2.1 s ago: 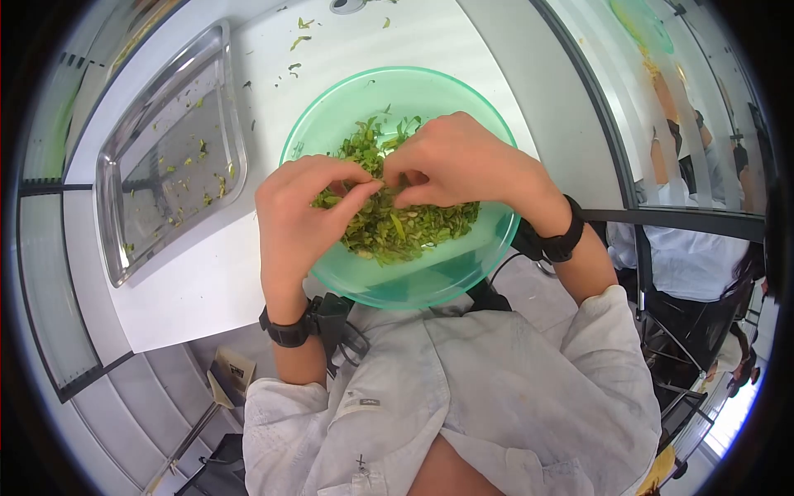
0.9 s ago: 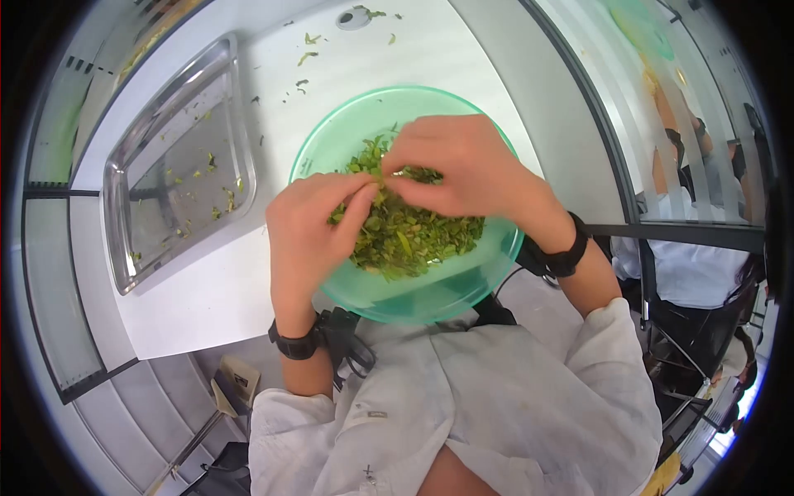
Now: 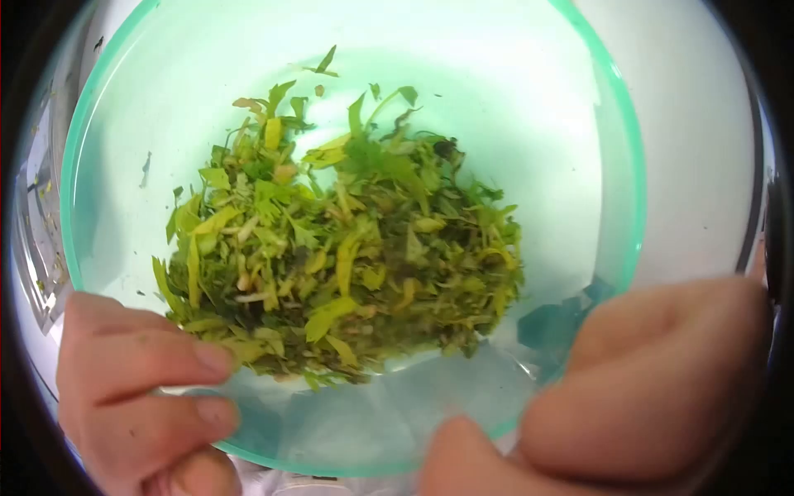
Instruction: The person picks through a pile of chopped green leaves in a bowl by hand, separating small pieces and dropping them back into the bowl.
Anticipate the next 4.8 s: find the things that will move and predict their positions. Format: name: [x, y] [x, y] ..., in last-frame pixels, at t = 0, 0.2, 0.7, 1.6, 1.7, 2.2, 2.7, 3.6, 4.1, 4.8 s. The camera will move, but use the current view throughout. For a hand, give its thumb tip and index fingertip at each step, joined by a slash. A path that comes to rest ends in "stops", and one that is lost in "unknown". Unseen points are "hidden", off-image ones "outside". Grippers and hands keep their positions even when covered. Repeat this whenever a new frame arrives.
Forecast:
small green leaf piece: hidden hidden hidden [88, 378] [92, 369] [86, 358] [104, 329] [90, 334] stops
right hand: outside outside [261, 477]/[221, 465] unknown

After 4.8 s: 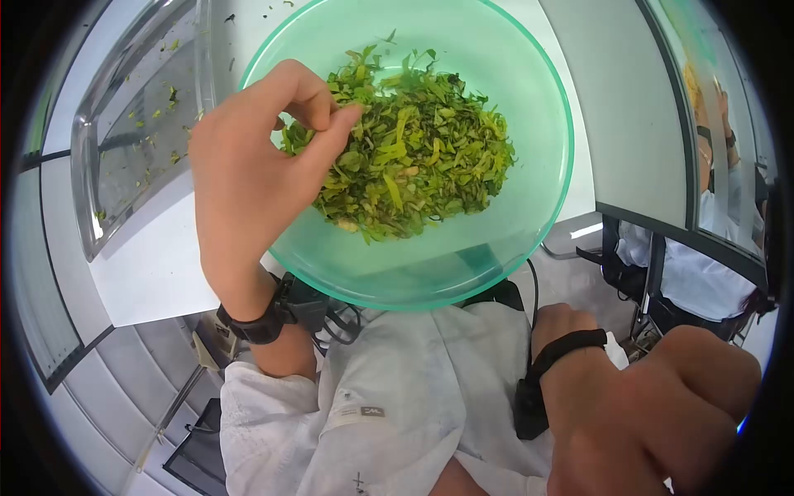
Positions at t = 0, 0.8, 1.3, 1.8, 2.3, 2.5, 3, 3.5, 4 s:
small green leaf piece: [347, 107] [345, 99] [336, 96] [333, 23] hidden hidden hidden hidden hidden
left hand: [345, 111]/[310, 117] [343, 100]/[304, 108] [317, 102]/[295, 101] [318, 29]/[318, 24] [320, 82]/[322, 68] [322, 101]/[321, 80] [327, 39]/[338, 21] [311, 36]/[311, 23] [269, 3]/outside

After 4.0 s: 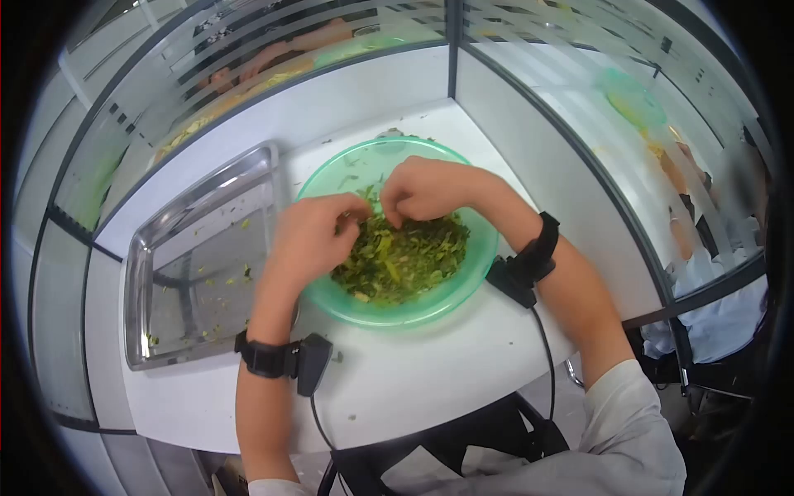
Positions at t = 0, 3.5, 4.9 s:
left hand: [345, 219]/[361, 213] [368, 451]/[364, 442] [362, 265]/[368, 246]
right hand: [409, 214]/[397, 225] [403, 240]/[399, 247] [408, 261]/[404, 253]

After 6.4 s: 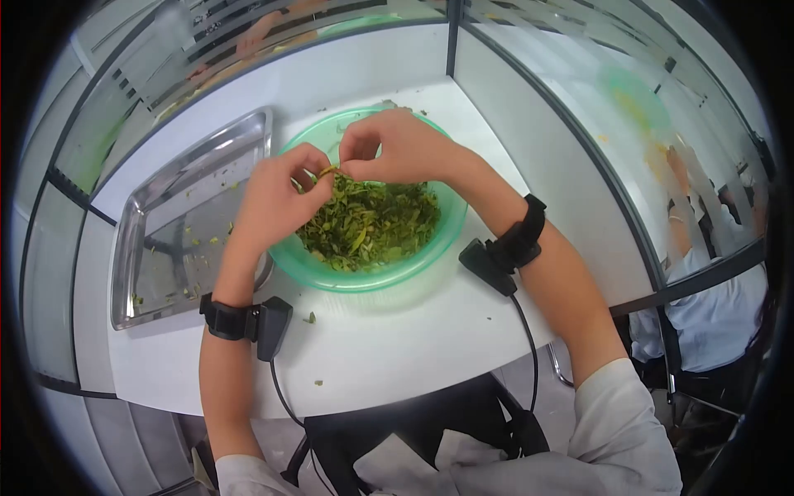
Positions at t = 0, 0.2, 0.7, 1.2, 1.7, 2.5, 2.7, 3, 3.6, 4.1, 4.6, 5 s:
thin yellow-green stem piece: [330, 171] [334, 167] [328, 156] [327, 155] [327, 157] [325, 158] [327, 158] [327, 155] [330, 160] stops
left hand: [329, 177]/[323, 173] [331, 175]/[325, 173] [326, 166]/[323, 157] [323, 165]/[321, 160] [322, 167]/[319, 163] [324, 169]/[318, 161] [324, 169]/[318, 160] [325, 169]/[319, 157] [323, 170]/[320, 164] stops
right hand: [347, 172]/[350, 164] [352, 177]/[352, 167] [342, 160]/[344, 153] [340, 164]/[340, 156] [340, 166]/[340, 157] [337, 168]/[341, 158] [339, 167]/[341, 155] [339, 163]/[339, 153] [339, 169]/[338, 159] [341, 169]/[339, 158] [340, 172]/[339, 164] [341, 173]/[341, 165]

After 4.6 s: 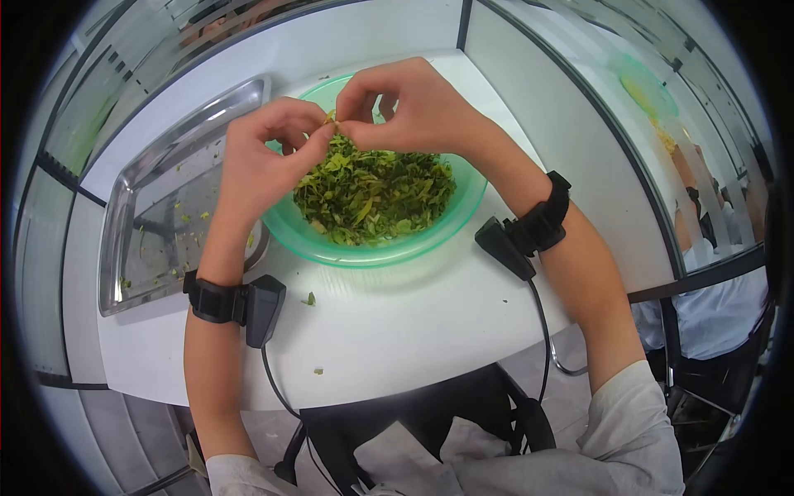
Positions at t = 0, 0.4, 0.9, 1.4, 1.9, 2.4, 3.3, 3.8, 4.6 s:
left hand: [329, 130]/[326, 124] [329, 133]/[327, 126] [331, 138]/[330, 130] [329, 137]/[326, 129] [321, 123]/[319, 116] [328, 132]/[329, 120] [335, 147]/[332, 136] [333, 144]/[329, 132] [329, 141]/[326, 133]

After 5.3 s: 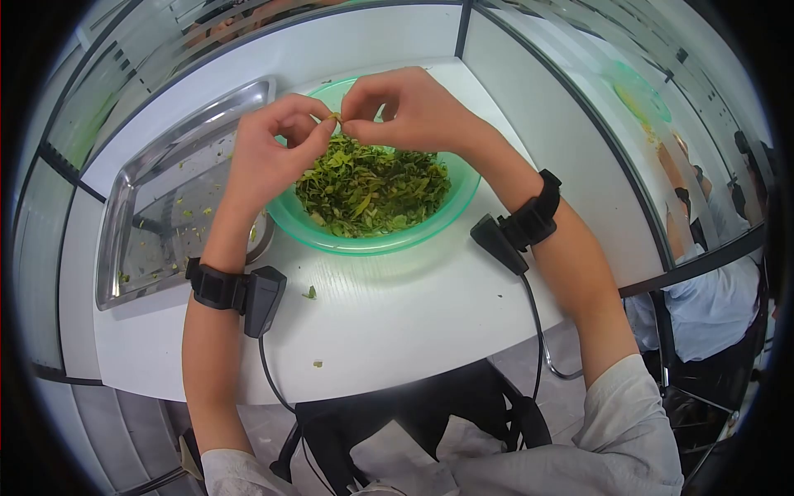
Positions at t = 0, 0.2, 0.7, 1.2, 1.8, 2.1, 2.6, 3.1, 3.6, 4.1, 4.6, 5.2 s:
left hand: [329, 126]/[329, 120] [332, 129]/[331, 119] [332, 128]/[332, 123] [334, 131]/[332, 125] [333, 119]/[322, 137] [334, 121]/[318, 147] [347, 175]/[347, 154] [316, 162]/[337, 150] [335, 195]/[350, 162] [322, 157]/[342, 138] [324, 120]/[328, 103] [350, 223]/[363, 153]
right hand: [349, 131]/[348, 126] [350, 132]/[346, 128] [352, 138]/[347, 133] [351, 139]/[348, 135] [363, 150]/[355, 143] [378, 168]/[373, 156] [376, 122]/[361, 116] [395, 174]/[373, 156] [391, 177]/[381, 154] [371, 123]/[367, 113] [357, 96]/[375, 109] [393, 195]/[371, 161]

